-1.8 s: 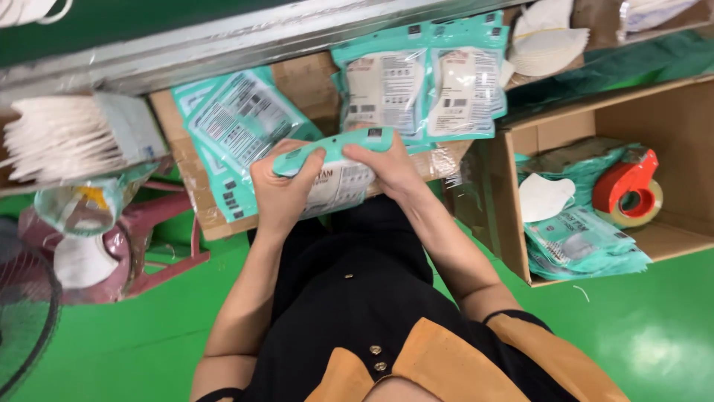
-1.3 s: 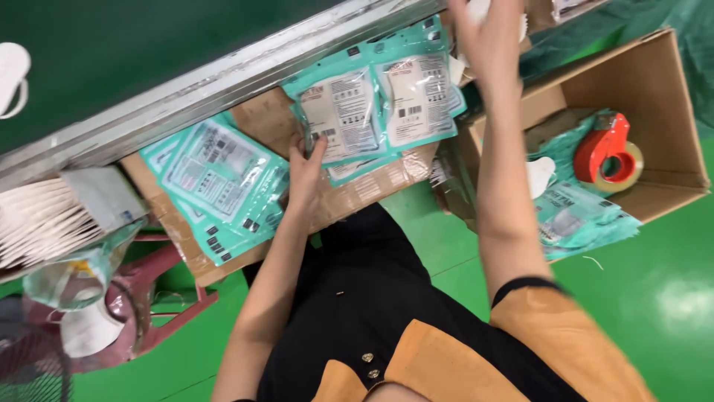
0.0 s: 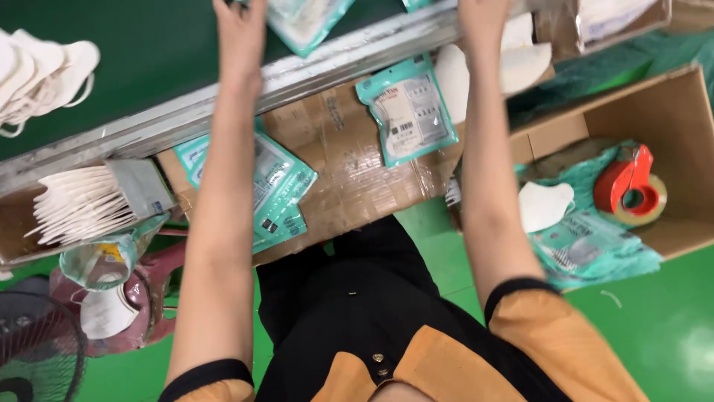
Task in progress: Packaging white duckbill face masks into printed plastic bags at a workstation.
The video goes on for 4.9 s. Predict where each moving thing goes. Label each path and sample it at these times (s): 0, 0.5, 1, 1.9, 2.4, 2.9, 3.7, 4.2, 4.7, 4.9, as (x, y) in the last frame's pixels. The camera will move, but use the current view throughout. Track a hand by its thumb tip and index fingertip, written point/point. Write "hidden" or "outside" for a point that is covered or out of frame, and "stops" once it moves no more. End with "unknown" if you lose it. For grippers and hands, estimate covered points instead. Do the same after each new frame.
bunch of filled teal mask bags: (422, 4) outside outside outside outside hidden hidden hidden hidden hidden
filled teal mask bag: (407, 112) (416, 96) outside outside outside hidden hidden hidden hidden hidden
stack of white duckbill masks: (45, 73) (45, 73) (37, 58) (21, 25) (28, 39) (224, 85) (258, 184) (235, 191) (207, 157) (194, 156)
teal printed plastic bag: (268, 179) (268, 179) (268, 179) (268, 179) (268, 179) (268, 179) (224, 156) (252, 123) (240, 132) (253, 129)
left hand: outside (239, 74)/(185, 34) unknown
right hand: outside (405, 122)/(409, 118) outside (196, 42)/outside (174, 59)/outside (291, 34)/(302, 40) (297, 155)/(296, 145) (302, 154)/(302, 139) (304, 164)/(298, 163) (306, 155)/(303, 148)

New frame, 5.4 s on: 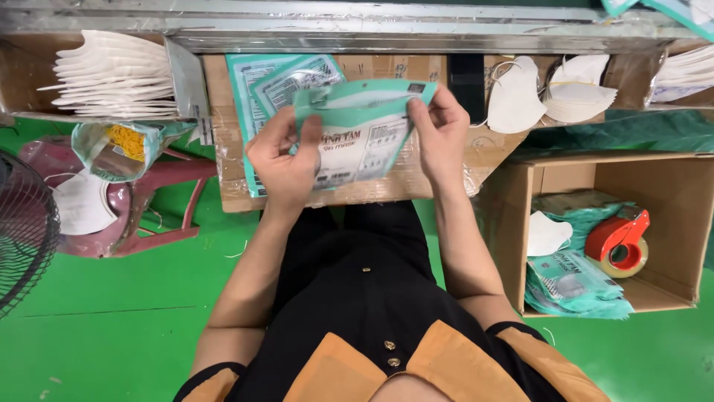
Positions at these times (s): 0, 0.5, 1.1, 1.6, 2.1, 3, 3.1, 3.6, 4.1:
teal printed plastic bag: (363, 132) (358, 141) outside hidden hidden hidden hidden hidden hidden
stack of white duckbill masks: hidden hidden outside (445, 130) (420, 152) (359, 147) (358, 147) (365, 143) (354, 104)
teal printed plastic bag: (292, 89) (292, 89) (292, 89) (292, 89) (292, 89) (303, 98) (301, 98) (337, 80) (324, 85)
left hand: (317, 119)/(313, 108) (320, 125)/(322, 124) outside (410, 164)/(398, 79) (404, 167)/(401, 126) (325, 147)/(329, 138) (327, 146)/(331, 140) (335, 149)/(326, 136) (340, 137)/(335, 126)
right hand: (413, 101)/(418, 84) (392, 113)/(391, 108) (419, 15)/outside (429, 139)/(445, 101) (403, 166)/(465, 111) (374, 138)/(371, 128) (369, 135)/(373, 119) (381, 129)/(388, 129) (375, 142)/(367, 137)

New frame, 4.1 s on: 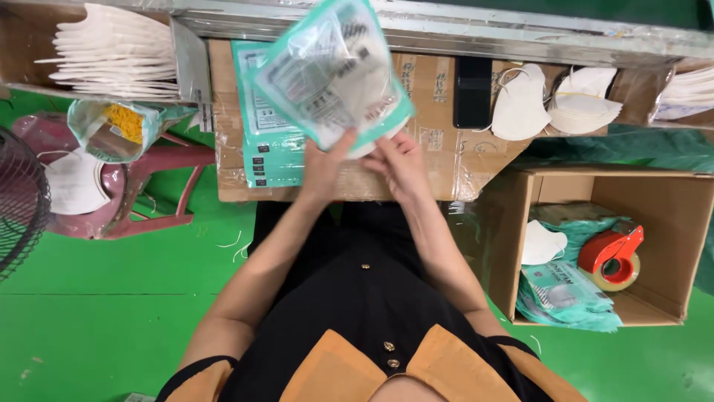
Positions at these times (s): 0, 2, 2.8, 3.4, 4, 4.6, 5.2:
teal printed plastic bag: (335, 76) outside hidden hidden hidden hidden hidden
stack of white duckbill masks: hidden outside (409, 143) (378, 127) (338, 142) (356, 144) (365, 110)
teal printed plastic bag: (259, 98) (259, 98) (259, 98) (293, 85) (282, 89) (340, 78) (395, 104)
left hand: (346, 131)/(341, 119) outside (397, 168)/(396, 114) (295, 138)/(298, 130) (313, 133)/(312, 123) (335, 133)/(326, 113) (402, 189)/(406, 175)
right hand: (381, 138)/(372, 132) (406, 59)/(425, 20) (389, 166)/(438, 109) (405, 120)/(399, 109) (350, 130)/(347, 122) (369, 125)/(377, 115) (396, 143)/(395, 135)

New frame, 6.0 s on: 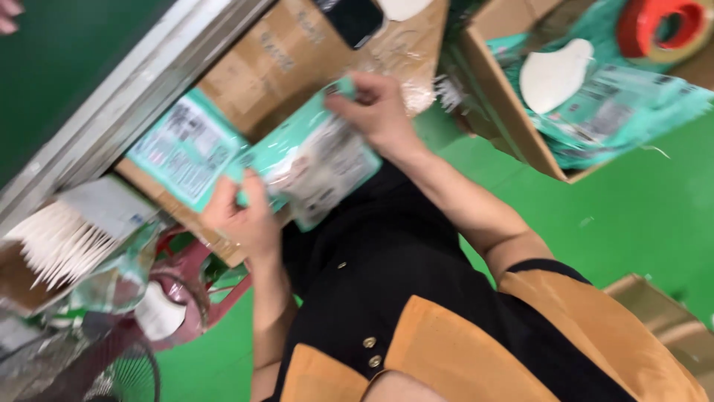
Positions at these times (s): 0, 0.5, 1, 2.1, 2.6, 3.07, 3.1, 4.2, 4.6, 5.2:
stack of white duckbill masks: (326, 168) (345, 173) hidden hidden hidden hidden hidden hidden hidden hidden
teal printed plastic bag: (312, 156) (344, 157) (533, 31) outside outside hidden hidden hidden hidden hidden
stack of white duckbill masks: (61, 243) (61, 243) (61, 243) (39, 229) (24, 162) (258, 105) (278, 105) (281, 111) (278, 102) (280, 105)
thin bunch of white duckbill masks: hidden hidden hidden (157, 288) (135, 231) (253, 127) (272, 125) hidden hidden hidden
teal printed plastic bag: (187, 147) (187, 147) (187, 147) (187, 147) (187, 147) (187, 147) (187, 147) (187, 117) (189, 111) (184, 115)
left hand: (249, 171)/(253, 178) (314, 147)/(301, 134) (241, 91)/(206, 61) (161, 283)/(154, 280) (157, 246)/(157, 232) (260, 147)/(229, 129) (271, 143)/(245, 122) (235, 157)/(232, 146) (240, 150)/(237, 138) (229, 158)/(230, 139)
right hand: (329, 100)/(329, 101) (345, 121)/(347, 96) (543, 52)/(555, 28) (84, 211)/outside (61, 150)/outside (289, 118)/(249, 53) (303, 119)/(260, 54) (292, 91)/(281, 77) (285, 90)/(274, 87) (287, 82)/(280, 83)

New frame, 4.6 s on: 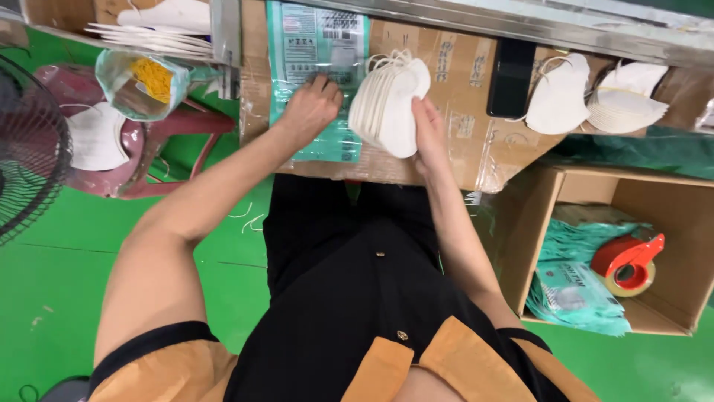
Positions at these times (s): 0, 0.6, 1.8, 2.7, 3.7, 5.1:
stack of white duckbill masks: (390, 106) (388, 109) (429, 117) (398, 130) (406, 131) hidden
teal printed plastic bag: (319, 50) (327, 54) (320, 88) (380, 71) (418, 118) outside
left hand: (324, 112)/(330, 101) (324, 114)/(338, 101) (330, 143)/(332, 138) (362, 137)/(336, 119) (389, 129)/(396, 113) outside
right hand: (411, 105)/(400, 95) (413, 101)/(401, 95) (455, 113)/(440, 107) (406, 120)/(410, 109) (436, 122)/(461, 102) (493, 38)/outside

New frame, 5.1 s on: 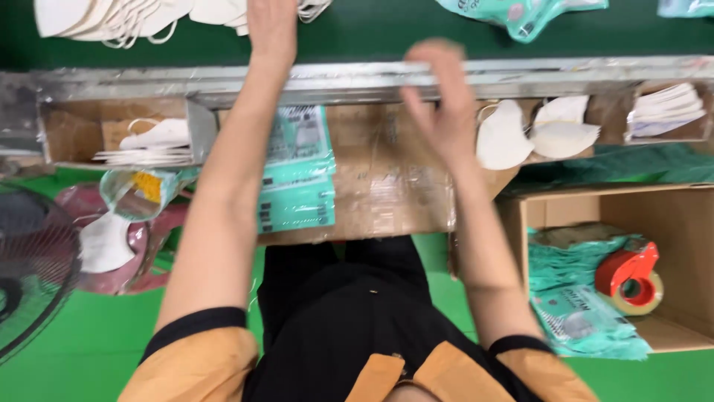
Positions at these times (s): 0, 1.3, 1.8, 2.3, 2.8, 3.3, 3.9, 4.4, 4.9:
stack of white duckbill masks: (254, 11) (402, 191) (405, 167) (334, 162) (338, 167) (359, 168) (352, 121) (354, 177) (357, 198)
teal printed plastic bag: (299, 134) (299, 134) (299, 134) (273, 132) (280, 131) (324, 117) (339, 125) (344, 172) (341, 192)
left hand: (285, 2)/outside (388, 203)/(381, 159) (384, 182)/(375, 147) (289, 168)/(293, 162) (315, 160)/(314, 148) (323, 171)/(306, 158) (378, 194)/(374, 180) (329, 164)/(325, 157) (320, 175)/(317, 172)
right hand: (411, 82)/(422, 52) (387, 204)/(417, 155) (412, 174)/(418, 154) (358, 149)/(352, 139) (350, 157)/(348, 148) (368, 156)/(375, 149) (385, 156)/(377, 151) (399, 155)/(408, 137) (399, 160)/(396, 159)

